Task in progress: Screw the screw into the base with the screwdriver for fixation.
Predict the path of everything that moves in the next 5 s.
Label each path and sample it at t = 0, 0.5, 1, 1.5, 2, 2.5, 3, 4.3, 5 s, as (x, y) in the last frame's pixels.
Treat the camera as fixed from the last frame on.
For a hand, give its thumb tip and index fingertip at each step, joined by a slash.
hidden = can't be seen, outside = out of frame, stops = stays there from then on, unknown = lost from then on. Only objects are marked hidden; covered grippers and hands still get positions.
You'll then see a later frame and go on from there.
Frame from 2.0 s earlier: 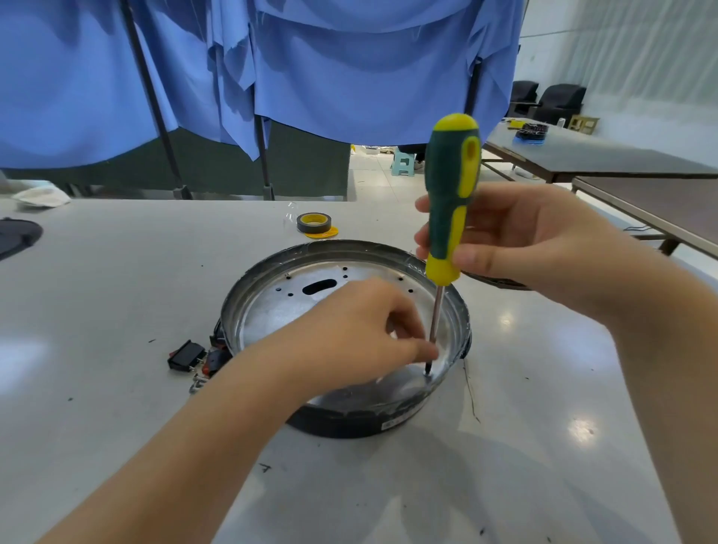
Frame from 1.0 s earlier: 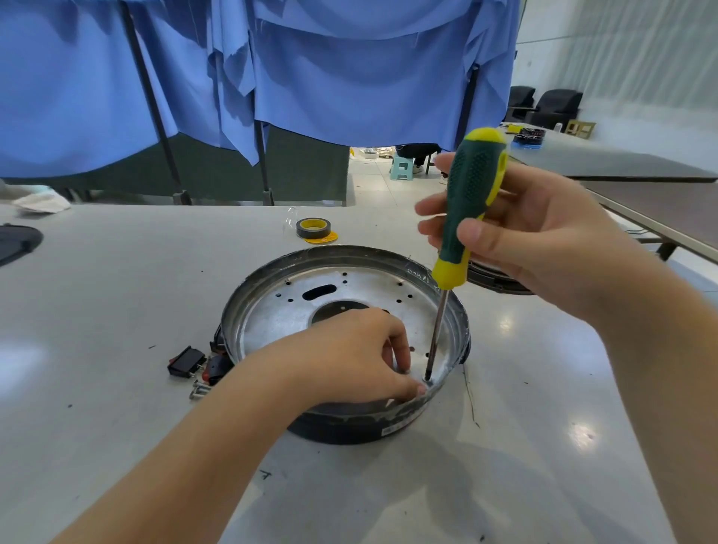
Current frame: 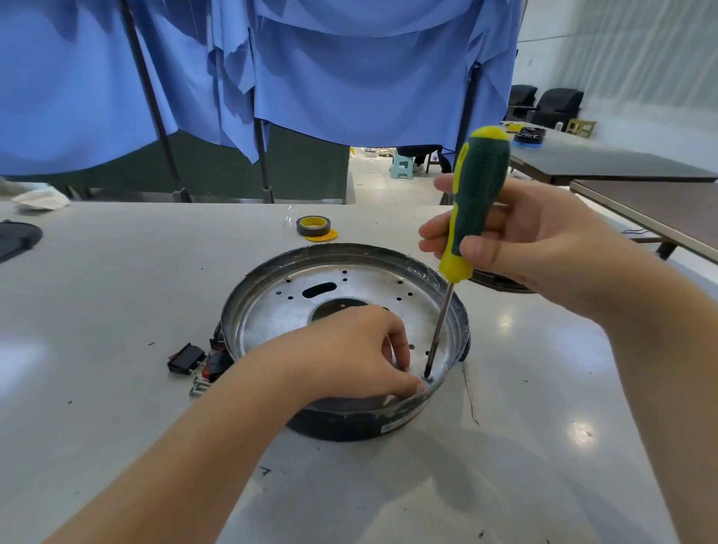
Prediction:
green and yellow screwdriver: (461, 245) (451, 241) (456, 237) (470, 240) (448, 235) (464, 242) (465, 242) (434, 240) (438, 142)
left hand: (429, 378)/(409, 364) (428, 379)/(409, 364) (431, 383)/(412, 364) (428, 381)/(411, 364) (429, 382)/(410, 364) (428, 381)/(409, 364) (427, 381)/(410, 363) (426, 381)/(410, 363) (405, 359)/(399, 346)
right hand: (450, 258)/(433, 197) (433, 251)/(424, 193) (470, 158)/(433, 133) (436, 138)/(498, 152) (408, 160)/(429, 183) (430, 154)/(480, 170) (406, 177)/(501, 166) (375, 170)/(438, 181) (387, 69)/(425, 119)

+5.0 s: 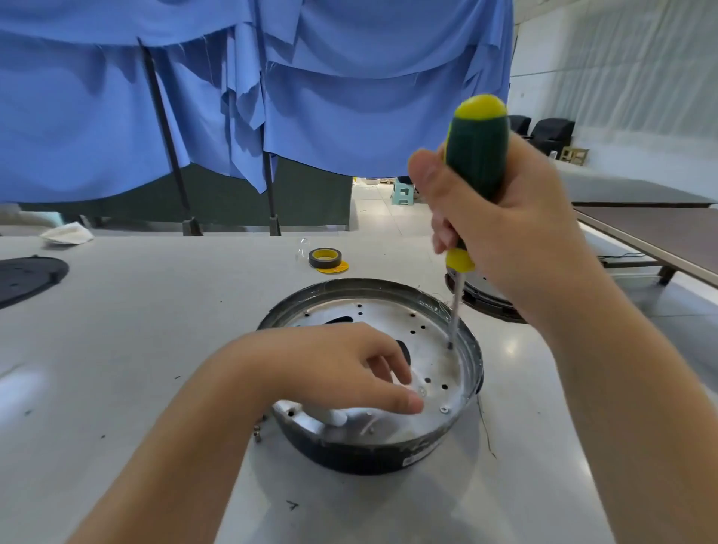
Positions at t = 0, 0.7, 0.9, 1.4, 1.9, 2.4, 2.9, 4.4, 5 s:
green and yellow screwdriver: (466, 224) (518, 359) (513, 369) (496, 379) stops
round black base with metal plate: (368, 371) (368, 371) (367, 372) (366, 372) (372, 368) (379, 372) (363, 375) (361, 388) (374, 384)
left hand: (427, 395)/(418, 381) (291, 331)/(282, 309) (282, 329)/(278, 333) (265, 328)/(256, 341) (263, 334)/(252, 345) (273, 350)/(265, 369) (264, 319)/(262, 340) (351, 375)/(349, 387) (310, 426)/(293, 416)
right hand: (412, 150)/(443, 183) (459, 316)/(477, 326) (461, 332)/(487, 341) (448, 298)/(460, 317) (453, 322)/(453, 320) (444, 305)/(446, 303) (330, 376)/(337, 374) (283, 522)/(277, 538) (313, 535)/(306, 523)

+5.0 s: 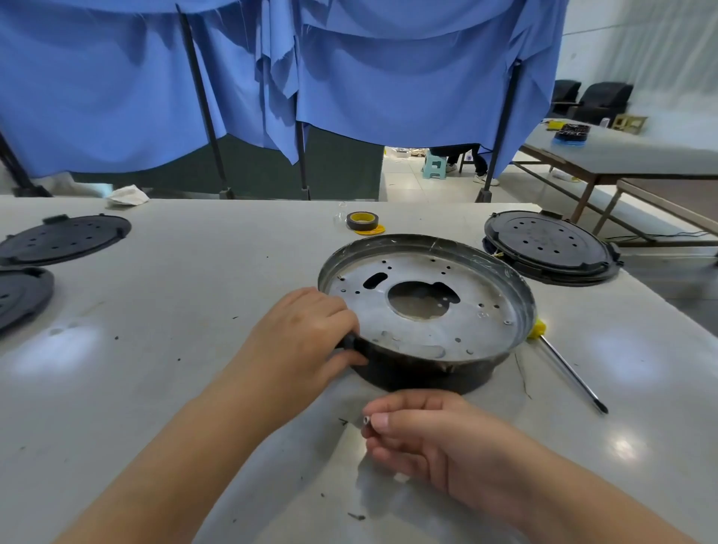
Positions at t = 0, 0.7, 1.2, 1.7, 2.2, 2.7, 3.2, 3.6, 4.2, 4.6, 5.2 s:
round black base with metal plate: (426, 312) (458, 279) (443, 231) (393, 221) (398, 227) (399, 227) (411, 227) (439, 214) (435, 305) (421, 320) (414, 321)
small metal nut: (367, 421) (436, 331) (470, 297) (432, 215) hidden hidden hidden hidden hidden hidden hidden
left hand: (359, 358)/(344, 348) (429, 270)/(418, 253) (431, 210)/(419, 199) (350, 168)/(345, 170) (365, 175)/(359, 175) (370, 178)/(363, 177) (384, 180)/(374, 177) (437, 198)/(418, 181) (446, 327)/(432, 305) (421, 388)/(414, 359) (407, 387)/(436, 339)
right hand: (370, 435)/(363, 426) (436, 343)/(420, 333) (478, 304)/(465, 293) (436, 221)/(437, 216) (423, 215)/(429, 212) (420, 222)/(429, 219) (443, 226)/(440, 232) (480, 278)/(458, 260) (499, 390)/(465, 368) (458, 448)/(449, 418) (453, 445)/(436, 416)

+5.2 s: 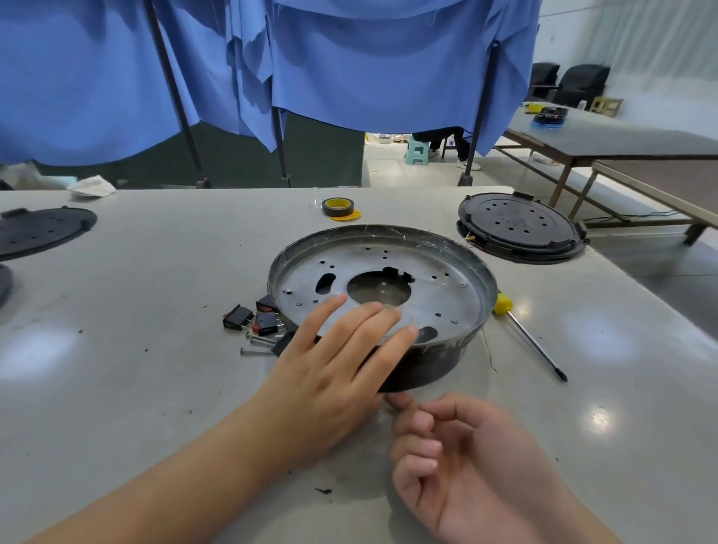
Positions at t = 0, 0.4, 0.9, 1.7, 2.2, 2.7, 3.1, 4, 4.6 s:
green and yellow screwdriver: (504, 305) (504, 305) (504, 305) (504, 265) (504, 247) (411, 291) (416, 288) (452, 301) (437, 287)
long silver screw: hidden hidden hidden hidden hidden (255, 354) (257, 351) (362, 317) (396, 344)
left hand: (375, 367)/(401, 318) (369, 393)/(408, 340) (374, 393)/(404, 352) (360, 315)/(362, 333) (241, 288)/(256, 284) (235, 351)/(249, 350) (241, 348)/(243, 350) (366, 297)/(376, 297) (396, 335)/(400, 331)
right hand: (412, 419)/(399, 392) (445, 411)/(412, 384) (463, 407)/(427, 390) (487, 295)/(498, 282) (471, 217)/(476, 208) (378, 289)/(368, 265) (382, 282)/(374, 255) (414, 311)/(400, 277) (404, 303)/(400, 294)

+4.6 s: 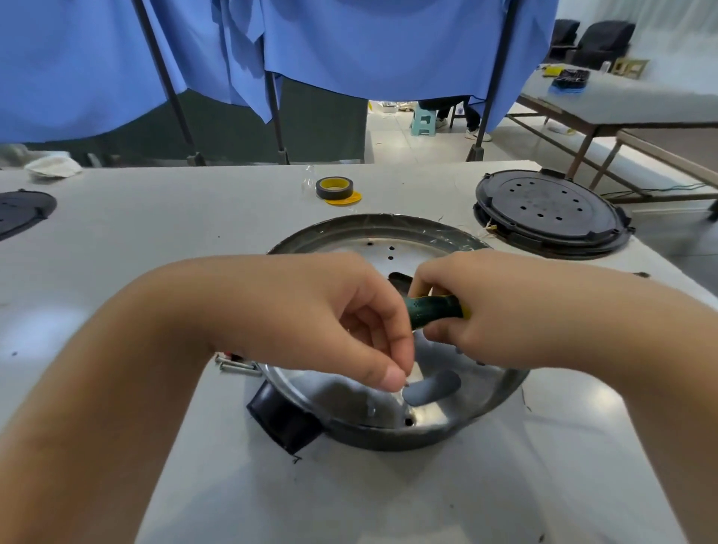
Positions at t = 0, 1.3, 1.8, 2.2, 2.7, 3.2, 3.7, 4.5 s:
green and yellow screwdriver: (458, 306) (453, 320) (471, 312) (480, 296) (496, 266) (472, 210) (437, 231) (426, 253)
long silver screw: (404, 399) (411, 420) stops
left hand: (404, 386)/(410, 382) (419, 404)/(422, 412) (431, 414)/(429, 412) (427, 412)/(429, 410) (392, 358)/(419, 377) (389, 393)/(445, 395) (381, 396)/(429, 391) (390, 392)/(435, 388)
right hand: (413, 325)/(408, 313) (406, 332)/(402, 315) (417, 322)/(413, 308) (412, 308)/(405, 295) (418, 273)/(407, 250) (445, 140)/(420, 153) (424, 178)/(396, 181) (431, 224)/(376, 210)

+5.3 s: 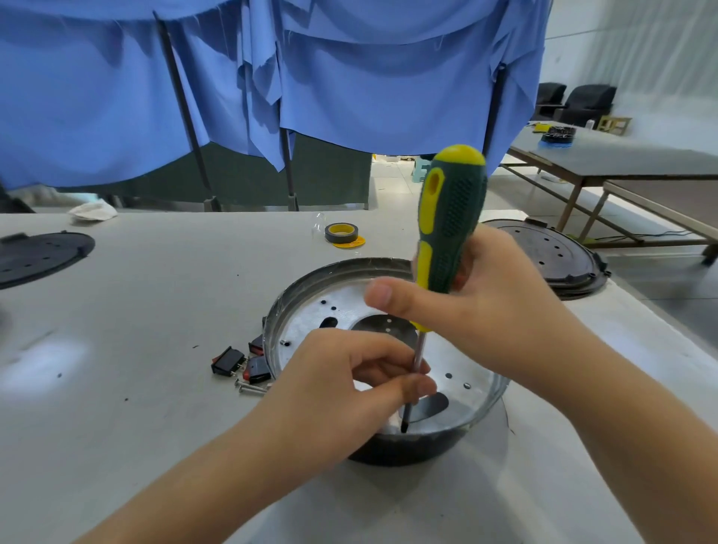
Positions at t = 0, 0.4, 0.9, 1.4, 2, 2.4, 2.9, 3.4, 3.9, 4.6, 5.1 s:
green and yellow screwdriver: (434, 280) (413, 284) (419, 286) (422, 286) (412, 287) (423, 289) (412, 286) (416, 288) (408, 287) (417, 286) (421, 288)
left hand: (434, 385)/(438, 381) (409, 375)/(435, 370) (426, 387)/(421, 382) (415, 380)/(439, 370) (419, 384)/(428, 382) (408, 379)/(443, 368) (418, 386)/(425, 384) (414, 385)/(434, 380) (414, 379)/(422, 376) (424, 386)/(432, 379) (431, 395)/(418, 376)
right hand: (359, 293)/(397, 279) (417, 311)/(379, 255) (358, 325)/(389, 275) (411, 333)/(390, 273) (412, 321)/(366, 255) (387, 350)/(392, 303) (402, 312)/(365, 244) (412, 333)/(386, 292) (411, 300)/(374, 244) (388, 312)/(361, 246) (361, 329)/(393, 272)

